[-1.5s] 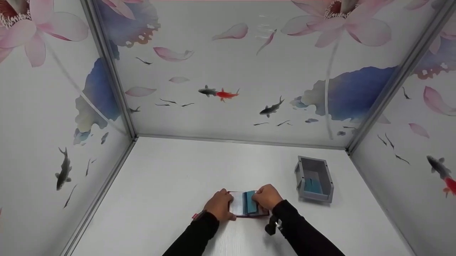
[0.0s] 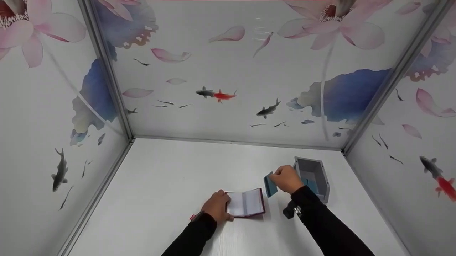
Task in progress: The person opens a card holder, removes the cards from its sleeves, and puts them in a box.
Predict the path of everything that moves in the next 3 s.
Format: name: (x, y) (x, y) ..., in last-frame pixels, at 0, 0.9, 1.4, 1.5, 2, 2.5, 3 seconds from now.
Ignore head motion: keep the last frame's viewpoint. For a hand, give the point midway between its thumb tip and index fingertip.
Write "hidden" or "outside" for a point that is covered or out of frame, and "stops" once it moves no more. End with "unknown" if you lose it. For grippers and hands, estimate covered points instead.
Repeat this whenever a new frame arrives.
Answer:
teal card with dark stripe: (270, 185) (311, 173) (314, 176) (313, 177) (312, 183) hidden hidden
right hand: (278, 179) (319, 170) (323, 174) (322, 175) (321, 177) (319, 179) (318, 181)

